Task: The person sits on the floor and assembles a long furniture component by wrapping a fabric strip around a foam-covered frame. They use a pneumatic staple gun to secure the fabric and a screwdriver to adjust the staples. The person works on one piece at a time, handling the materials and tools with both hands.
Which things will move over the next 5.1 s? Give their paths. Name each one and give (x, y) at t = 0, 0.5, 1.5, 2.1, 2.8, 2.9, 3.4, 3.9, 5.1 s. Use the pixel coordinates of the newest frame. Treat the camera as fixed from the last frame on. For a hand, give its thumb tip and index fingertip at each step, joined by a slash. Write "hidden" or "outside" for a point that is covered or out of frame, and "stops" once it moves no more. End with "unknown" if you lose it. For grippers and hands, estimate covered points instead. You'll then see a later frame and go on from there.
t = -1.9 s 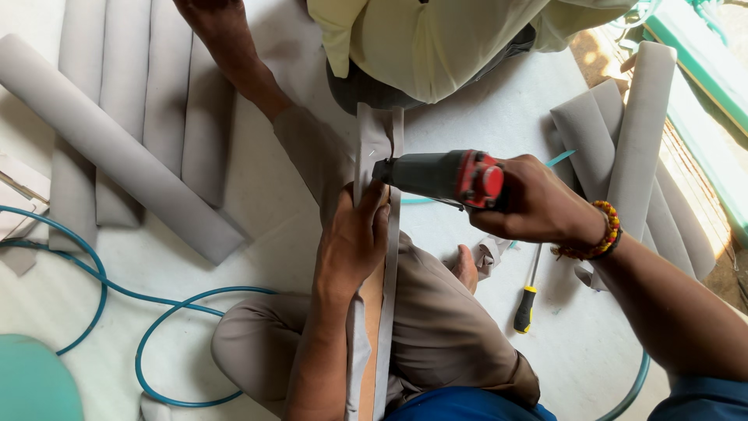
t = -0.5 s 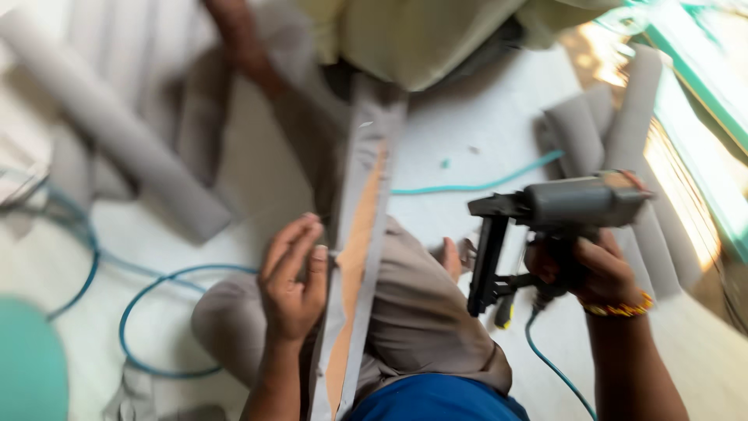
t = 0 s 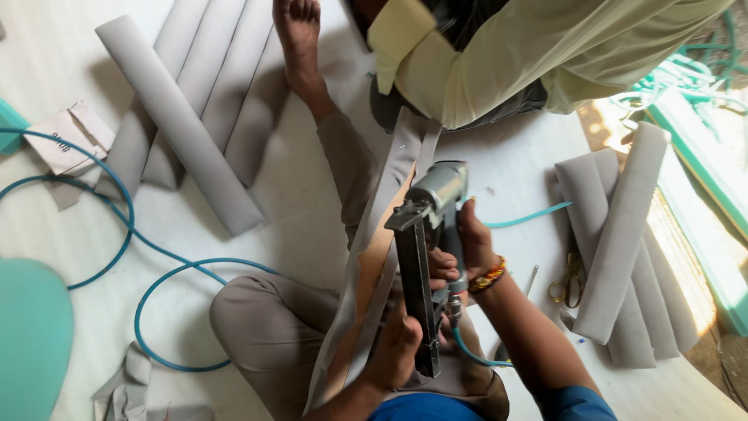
grey and red pneumatic staple gun: (430, 222) (436, 238) (473, 185) (526, 152) (532, 161) (544, 168) (549, 178) (478, 161) (473, 232)
small white cardboard staple box: (68, 140) (68, 140) (68, 140) (95, 151) (89, 150) (86, 146) (92, 142) (76, 126) (76, 126)
left hand: (406, 327)/(434, 285) (429, 360)/(455, 331) (182, 175)/(185, 171) (127, 166)/(63, 173) (101, 159)/(102, 172) (122, 156)/(106, 174) (109, 161)/(105, 168) (65, 149)/(61, 150) (423, 312)/(416, 289)
right hand: (474, 198)/(418, 231) (470, 212)/(424, 238) (457, 140)/(423, 163) outside (309, 1)/outside outside outside outside (536, 226)/(471, 241)

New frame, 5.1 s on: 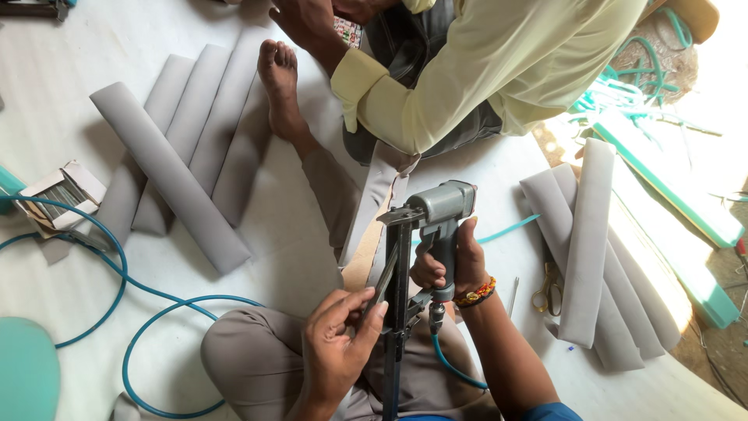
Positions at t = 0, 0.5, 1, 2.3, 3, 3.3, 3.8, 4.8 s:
grey and red pneumatic staple gun: (427, 234) (449, 231) (432, 238) (449, 234) stops
long board partly wrapped in grey fabric: (362, 267) (362, 267) (362, 267) (357, 292) (372, 288) (364, 286) (367, 272) (358, 270)
left hand: (384, 309)/(376, 289) (404, 393)/(412, 378) (315, 329)/(361, 306) (360, 337)/(342, 283) (356, 309)/(348, 264) (341, 250)/(350, 224) (358, 250)/(357, 220) (369, 259)/(382, 228)
right hand: (477, 218)/(422, 240) (497, 213)/(447, 221) (486, 231)/(438, 249) (440, 255)/(453, 243) (394, 166)/(378, 190) (381, 169)/(366, 192) (373, 169)/(364, 194) (394, 188)/(384, 187)

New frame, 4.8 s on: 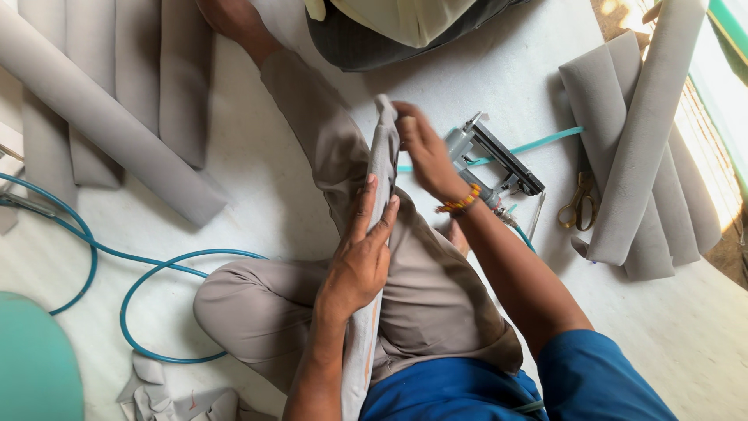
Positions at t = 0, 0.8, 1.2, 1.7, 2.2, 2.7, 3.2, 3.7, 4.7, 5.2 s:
grey and red pneumatic staple gun: (482, 164) (488, 181) (454, 210) (449, 218) (477, 177) (493, 174) (465, 173) (510, 214) (500, 175) (500, 175)
long board partly wrapped in grey fabric: (369, 257) (381, 248) (386, 244) (384, 241) (395, 247) (404, 236) (404, 244) (392, 262) (375, 273) (374, 258)
left hand: (381, 238)/(396, 197) (379, 234)/(368, 175) (379, 232)/(374, 172) (382, 227)/(370, 165) (415, 197)/(380, 126) (410, 193)/(395, 128) (405, 197)/(395, 132) (400, 207)/(371, 144) (362, 241)/(361, 188) (392, 244)/(362, 172)
right hand: (409, 126)/(396, 117) (503, 219)/(503, 198) (475, 237)/(480, 226) (475, 240)/(467, 212) (491, 203)/(501, 177) (516, 207)/(513, 194) (500, 200)/(512, 188) (512, 237)/(511, 224) (375, 89)/(369, 124) (371, 87)/(368, 117)

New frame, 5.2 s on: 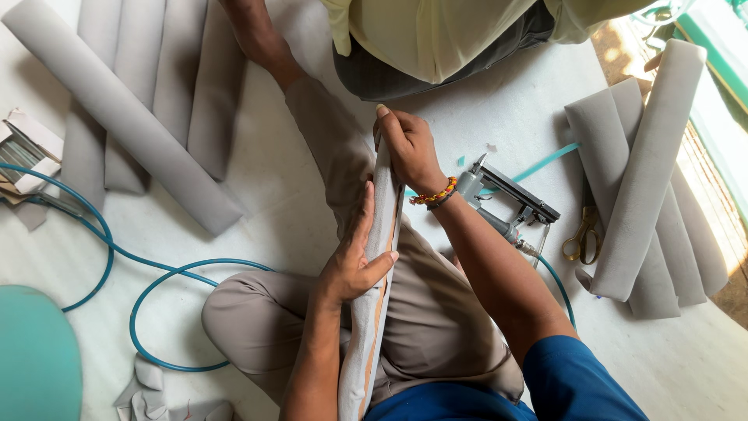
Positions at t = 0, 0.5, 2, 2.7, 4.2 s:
grey and red pneumatic staple gun: (493, 199) (493, 199) (447, 207) (455, 245) (447, 246)
long board partly wrapped in grey fabric: (375, 267) (379, 259) (385, 254) (376, 261) (370, 263)
left hand: (393, 255)/(369, 185) (385, 247)/(378, 182) (387, 246)/(381, 181) (384, 274)/(364, 207) (374, 304)/(351, 237)
right hand: (384, 111)/(378, 138) (382, 114)/(378, 131) (480, 237)/(489, 228) (472, 277)/(472, 258) (468, 276)/(455, 241)

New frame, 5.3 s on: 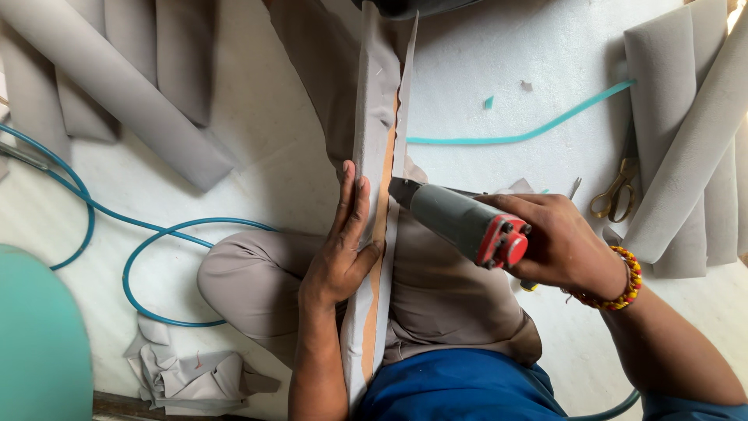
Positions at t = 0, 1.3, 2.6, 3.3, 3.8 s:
grey and red pneumatic staple gun: (462, 222) (513, 168) (513, 168) (499, 154) (451, 224)
long board partly wrapped in grey fabric: (376, 210) (373, 232) (377, 206) stops
left hand: (374, 241)/(364, 177) (384, 283)/(348, 202) (377, 242)/(377, 190) (383, 242)/(390, 198) (385, 242)/(393, 204)
right hand: (500, 261)/(478, 197) (375, 95)/(396, 30) (389, 112)/(400, 58) (489, 170)/(506, 162) (479, 253)/(465, 217)

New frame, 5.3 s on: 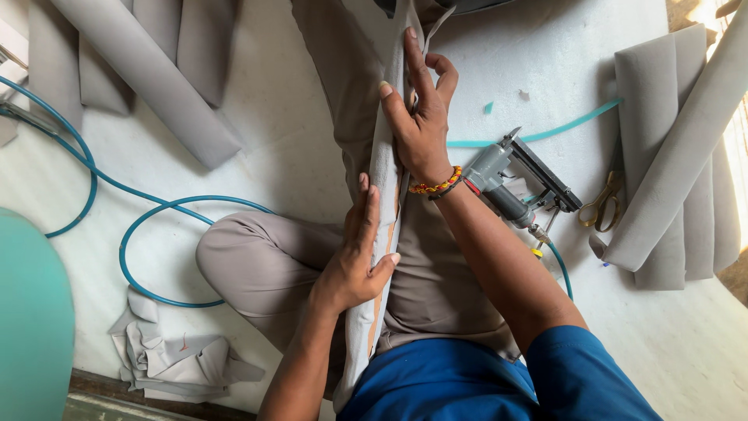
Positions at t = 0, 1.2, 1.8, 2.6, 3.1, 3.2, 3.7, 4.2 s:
grey and red pneumatic staple gun: (508, 178) (529, 175) (456, 218) (526, 176) (526, 176) (526, 176) (526, 176) (515, 160)
long board partly wrapped in grey fabric: (386, 210) (389, 197) (395, 193) (410, 184) (401, 214) (401, 212) (407, 191) (409, 179)
left hand: (397, 255)/(370, 188) (385, 243)/(397, 193) (386, 240)/(400, 199) (404, 224)/(387, 178) (412, 267)/(378, 183) (413, 267)/(381, 183) (415, 245)/(400, 191) (402, 241)/(413, 191)
right hand: (386, 95)/(410, 42) (527, 219)/(543, 202) (484, 257)/(476, 216) (434, 128)/(489, 61) (410, 92)/(442, 33) (410, 93)/(443, 33) (408, 93)/(442, 34) (497, 174)/(527, 154)

